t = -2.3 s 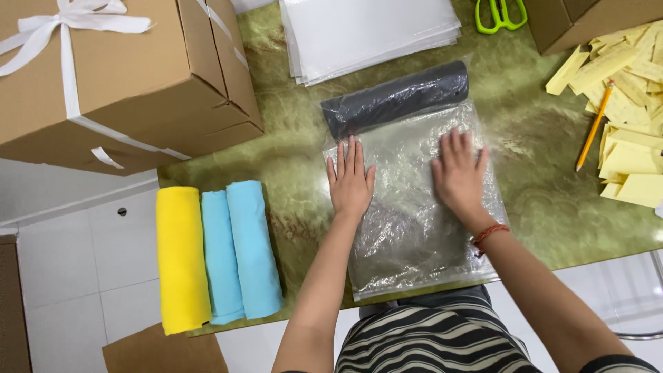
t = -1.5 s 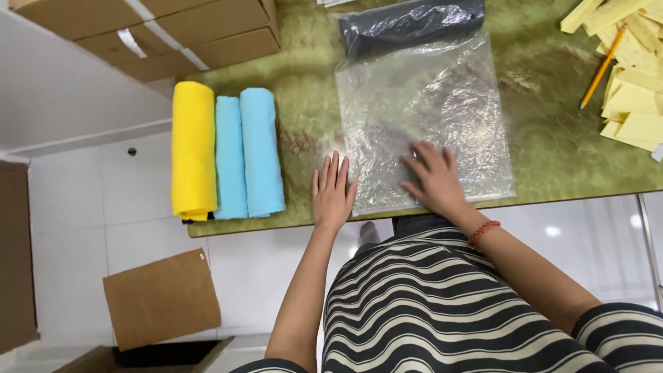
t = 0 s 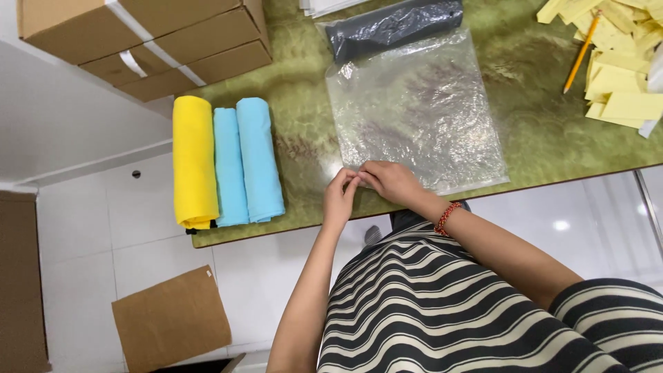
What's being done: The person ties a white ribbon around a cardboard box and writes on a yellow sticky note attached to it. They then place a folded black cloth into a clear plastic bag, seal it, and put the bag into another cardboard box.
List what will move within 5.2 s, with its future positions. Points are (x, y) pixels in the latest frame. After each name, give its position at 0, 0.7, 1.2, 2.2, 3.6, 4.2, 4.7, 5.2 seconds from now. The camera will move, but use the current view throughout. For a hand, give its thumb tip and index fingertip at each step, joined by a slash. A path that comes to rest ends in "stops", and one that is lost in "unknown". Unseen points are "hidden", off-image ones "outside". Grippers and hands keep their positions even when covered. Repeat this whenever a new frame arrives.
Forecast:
clear plastic bag with rolled black cloth: (411, 98) (411, 90) (401, 83) (406, 106) (397, 107) (412, 135) (414, 118) (414, 118)
left hand: (360, 179)/(360, 176) (355, 150)/(356, 152) (331, 144)/(333, 148) (329, 110)/(329, 114) (331, 158)/(323, 164) (342, 184)/(338, 196) (366, 88)/(367, 82) outside
right hand: (360, 177)/(364, 175) (379, 163)/(388, 167) (493, 169)/(498, 168) (473, 91)/(482, 99) (479, 144)/(482, 142) (502, 169)/(503, 172) (543, 101)/(537, 98) outside

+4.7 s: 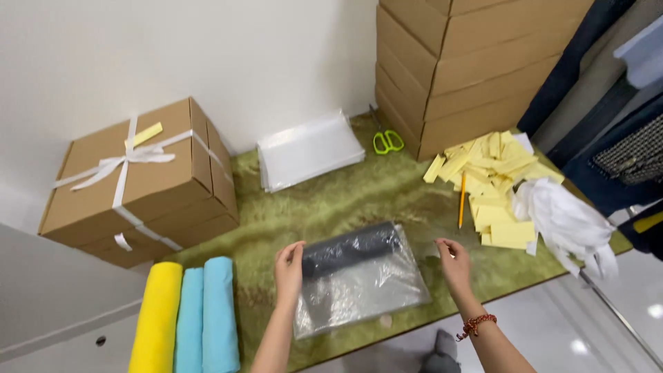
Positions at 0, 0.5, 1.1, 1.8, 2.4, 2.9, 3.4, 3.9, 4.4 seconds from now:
brown cardboard mailer box: hidden outside outside outside (343, 12) (305, 139) (326, 180) (331, 180) (335, 170)
left hand: (300, 247)/(302, 241) (439, 74)/(445, 67) outside outside (203, 32)/(213, 50) (217, 172)/(221, 179) (255, 210)/(258, 213) (260, 212)/(260, 211) (258, 206)/(267, 211)
right hand: (438, 242)/(435, 239) (536, 50)/(527, 45) (511, 25)/outside (506, 44)/outside (441, 75)/(431, 72) (382, 143)/(385, 154) (396, 191)/(401, 208) (399, 202)/(388, 217) (396, 172)/(393, 176)

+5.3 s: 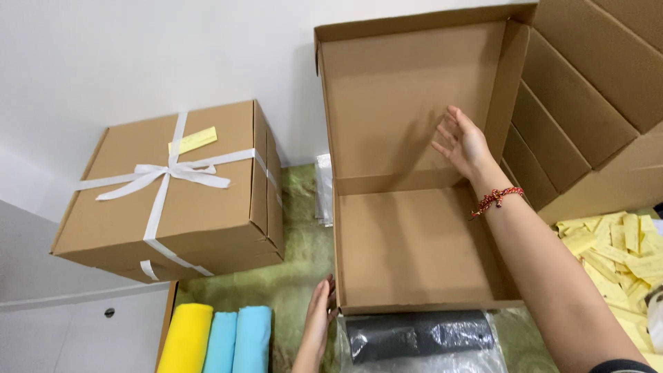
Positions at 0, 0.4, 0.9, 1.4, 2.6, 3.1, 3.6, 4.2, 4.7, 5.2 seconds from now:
clear plastic bag with rolled black cloth: (422, 344) (422, 344) (422, 358) (425, 370) (420, 244) (421, 246) (416, 254) (416, 254) hidden hidden
brown cardboard mailer box: (420, 186) (409, 199) (409, 199) (409, 199) (409, 199) (409, 199) (417, 198) (439, 230) (440, 272) (435, 276)
left hand: (325, 283)/(332, 275) (331, 311)/(330, 304) (363, 337)/(332, 319) (361, 362)/(347, 345) (368, 213)/(362, 216) (371, 234)/(359, 219) (344, 298)/(341, 269) (337, 306)/(321, 280) (305, 315)/(310, 283) (337, 327)/(325, 314)
right hand: (457, 111)/(446, 106) (544, 247)/(532, 247) (493, 326)/(496, 331) (490, 345)/(487, 339) (467, 211)/(473, 196) (508, 147)/(504, 140) (499, 153)/(501, 143) (563, 247)/(549, 224) (545, 339)/(557, 309) (548, 370)/(537, 347)

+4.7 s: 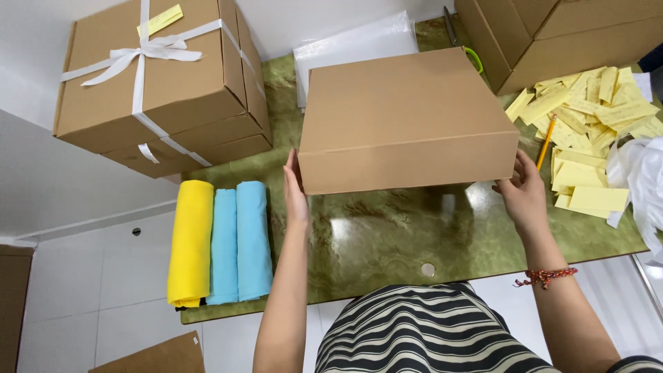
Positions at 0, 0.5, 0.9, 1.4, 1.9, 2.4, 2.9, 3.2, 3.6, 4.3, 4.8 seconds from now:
brown cardboard mailer box: (404, 122) (403, 131) (400, 134) (401, 133) (403, 125) (408, 107) (424, 101) (424, 98) (427, 92) (425, 99) (425, 124)
left hand: (285, 167)/(291, 149) (318, 186)/(310, 182) (324, 188)/(314, 185) (313, 152)/(311, 160) (319, 146)/(307, 133) (272, 104)/(295, 102) (274, 103)/(288, 98) (280, 113)/(292, 101) (269, 101)/(272, 88) (259, 101)/(284, 87) (320, 156)/(284, 112)
right hand: (496, 171)/(511, 147) (497, 196)/(487, 176) (493, 215)/(483, 180) (499, 161)/(488, 155) (495, 117)/(489, 132) (541, 65)/(493, 63) (604, 18)/(528, 35) (604, 19)/(527, 38) (634, 13)/(540, 24) (608, 53)/(545, 64) (528, 109)/(564, 62)

